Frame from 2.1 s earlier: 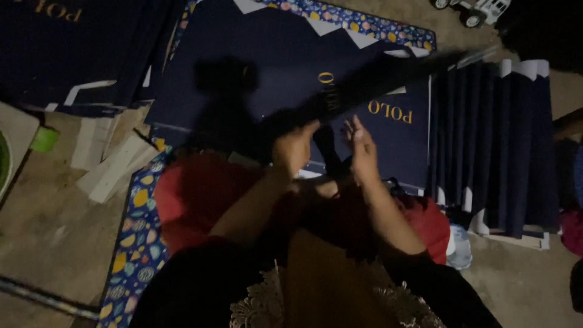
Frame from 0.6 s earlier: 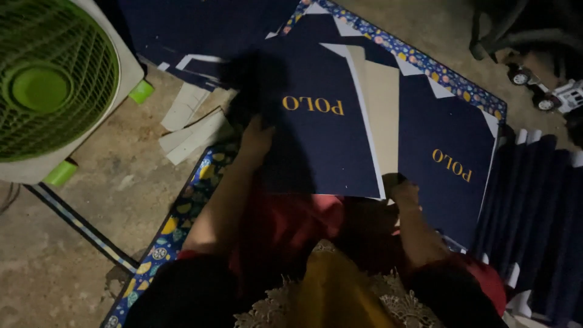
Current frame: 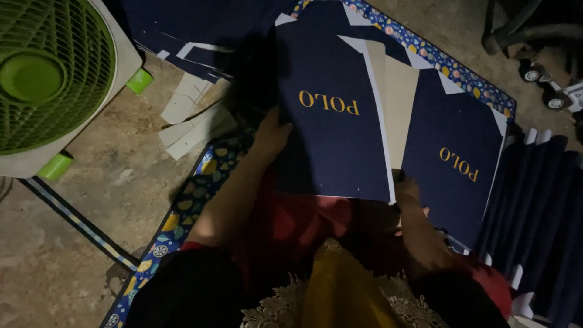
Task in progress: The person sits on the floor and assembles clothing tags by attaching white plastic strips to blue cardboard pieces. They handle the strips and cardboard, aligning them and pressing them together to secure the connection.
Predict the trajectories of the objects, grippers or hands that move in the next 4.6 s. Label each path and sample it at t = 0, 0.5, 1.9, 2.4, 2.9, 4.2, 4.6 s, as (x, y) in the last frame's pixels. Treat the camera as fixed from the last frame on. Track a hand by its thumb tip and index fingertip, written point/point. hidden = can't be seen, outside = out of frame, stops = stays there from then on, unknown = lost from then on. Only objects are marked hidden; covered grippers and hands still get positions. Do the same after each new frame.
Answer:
navy POLO cardboard sheet: (335, 114) (337, 111) (330, 113) (362, 96) (369, 112) (390, 123) (390, 123)
left hand: (289, 121)/(281, 104) (299, 128)/(284, 99) (291, 137)/(287, 106) (258, 103)/(255, 79) (248, 94)/(240, 76) (213, 89)/(193, 72) (193, 126)/(172, 106)
right hand: (398, 180)/(400, 187) (392, 174)/(394, 177) (410, 200)/(407, 189) (447, 166)/(455, 149) (277, 80)/(283, 61) (305, 158)/(304, 148) (305, 153)/(303, 143)

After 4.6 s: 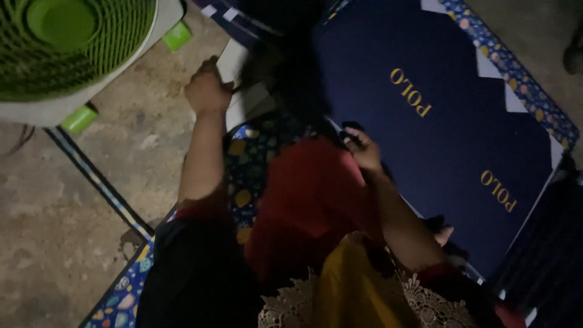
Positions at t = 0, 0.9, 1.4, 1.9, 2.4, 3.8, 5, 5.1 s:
bundle of white strips: (239, 87) (449, 115) (519, 205) (502, 196) (494, 216) (489, 216) (409, 119) (398, 117)
small stack of white strips: hidden hidden hidden hidden hidden (543, 231) (426, 186) (426, 186)
left hand: (234, 85)/(216, 58) (400, 133)/(394, 129) (498, 234)/(477, 198) (513, 234)/(488, 202) (480, 240)/(475, 190) (465, 229)/(467, 183) (425, 100)/(380, 86) (418, 90)/(377, 85)
right hand: (345, 139)/(345, 128) (448, 157)/(435, 140) (469, 229)/(492, 207) (458, 220)/(476, 202) (482, 219)/(500, 206) (518, 226)/(535, 222) (428, 189)/(437, 172) (431, 190)/(436, 178)

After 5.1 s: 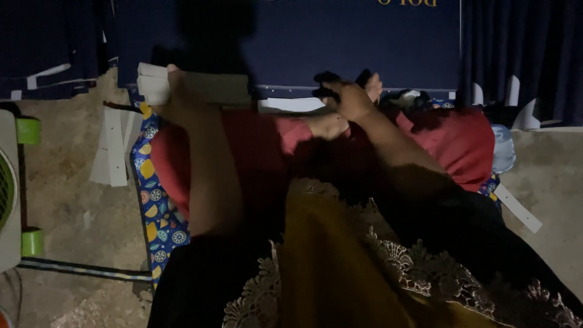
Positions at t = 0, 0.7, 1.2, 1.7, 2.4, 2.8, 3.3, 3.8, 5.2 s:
bundle of white strips: (196, 88) (217, 78) (174, 123) (134, 137) stops
left hand: (178, 55)/(160, 76) (194, 82)/(173, 96) (232, 86)/(179, 88) (246, 67)/(197, 58) (330, 125)/(333, 105) (314, 120)/(314, 107) (308, 116)/(305, 111) (386, 91)/(390, 68) (389, 78)/(392, 61)
right hand: (323, 98)/(322, 81) (242, 77)/(245, 74) (202, 90)/(201, 95) (221, 90)/(218, 94) (434, 79)/(433, 70) (460, 81)/(461, 70) (420, 83)/(419, 72) (424, 53)/(422, 64) (444, 43)/(431, 42)

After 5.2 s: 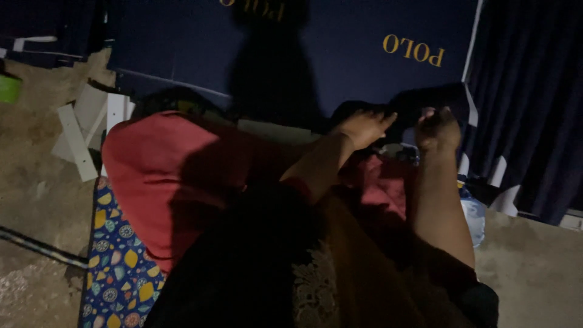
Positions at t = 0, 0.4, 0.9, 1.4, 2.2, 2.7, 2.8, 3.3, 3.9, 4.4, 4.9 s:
navy POLO cardboard sheet: (301, 41) (303, 35) (306, 35) (315, 34) (312, 68) (311, 56) (340, 74) outside outside outside (566, 169)
left hand: (385, 131)/(393, 115) (377, 127)/(381, 124) (353, 125)/(354, 99) (279, 90)/(281, 70) (281, 93)/(274, 55) (307, 140)/(311, 134) (317, 156)/(329, 142) (461, 226)/(494, 204) (330, 131)/(333, 118) (309, 121)/(314, 110) (333, 146)/(331, 154)
right hand: (449, 110)/(436, 106) (438, 91)/(408, 103) (440, 99)/(416, 95) (449, 112)/(440, 115) (368, 128)/(362, 131) (353, 119)/(328, 126) (364, 116)/(355, 117) outside outside (581, 171)/outside (578, 216)/outside

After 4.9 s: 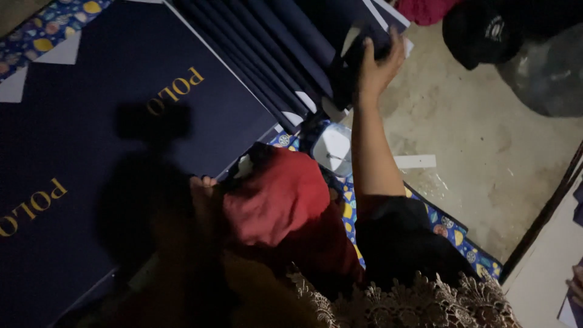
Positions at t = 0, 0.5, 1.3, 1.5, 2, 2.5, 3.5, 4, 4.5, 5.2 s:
navy POLO cardboard sheet: (323, 27) (306, 38) (245, 8) stops
navy POLO cardboard sheet: (100, 150) (100, 150) (100, 150) (100, 150) (100, 150) (96, 164) (89, 156) (51, 192) (20, 202) (103, 162)
left hand: (210, 185)/(219, 189) (231, 186)/(228, 178) (194, 200)/(181, 187) (192, 195)/(180, 184) (186, 189)/(184, 181) (173, 182)/(173, 177) (169, 193)/(151, 181) (65, 162)/(76, 154) (34, 234)/(39, 219) (102, 227)/(113, 236)
right hand: (366, 41)/(389, 28) (339, 60)/(350, 36) (190, 186)/(178, 174) (197, 185)/(184, 176) (192, 191)/(185, 184) (175, 209)/(180, 201) (176, 133)/(174, 139) (157, 221)/(131, 178) (191, 105)/(169, 86) (199, 128)/(180, 106)

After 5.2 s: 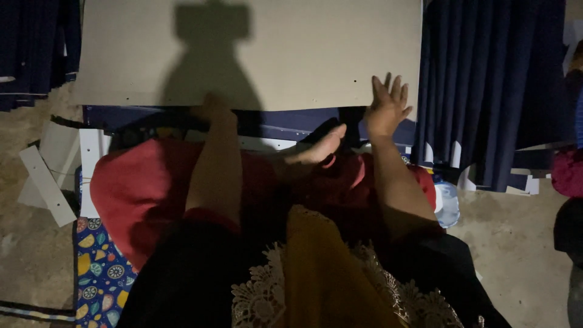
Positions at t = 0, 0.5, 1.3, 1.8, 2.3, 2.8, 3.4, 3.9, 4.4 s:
navy POLO cardboard sheet: (251, 46) (256, 45) (238, 53) (240, 53) (239, 56) (245, 49) (240, 52) (239, 49) (270, 43)
left hand: (224, 88)/(218, 101) (322, 115)/(321, 87) (324, 75)/(326, 77) (331, 75)/(334, 78) (341, 98)/(342, 87) (314, 86)/(312, 82) (308, 79)/(310, 72) (311, 81)/(312, 72) (294, 103)/(292, 97)
right hand: (368, 102)/(380, 76) (366, 96)/(358, 76) (337, 84)/(340, 77) (339, 82)/(340, 78) (345, 78)/(361, 67) (331, 81)/(333, 72) (315, 89)/(319, 81) (326, 83)/(322, 85) (334, 87)/(328, 85)

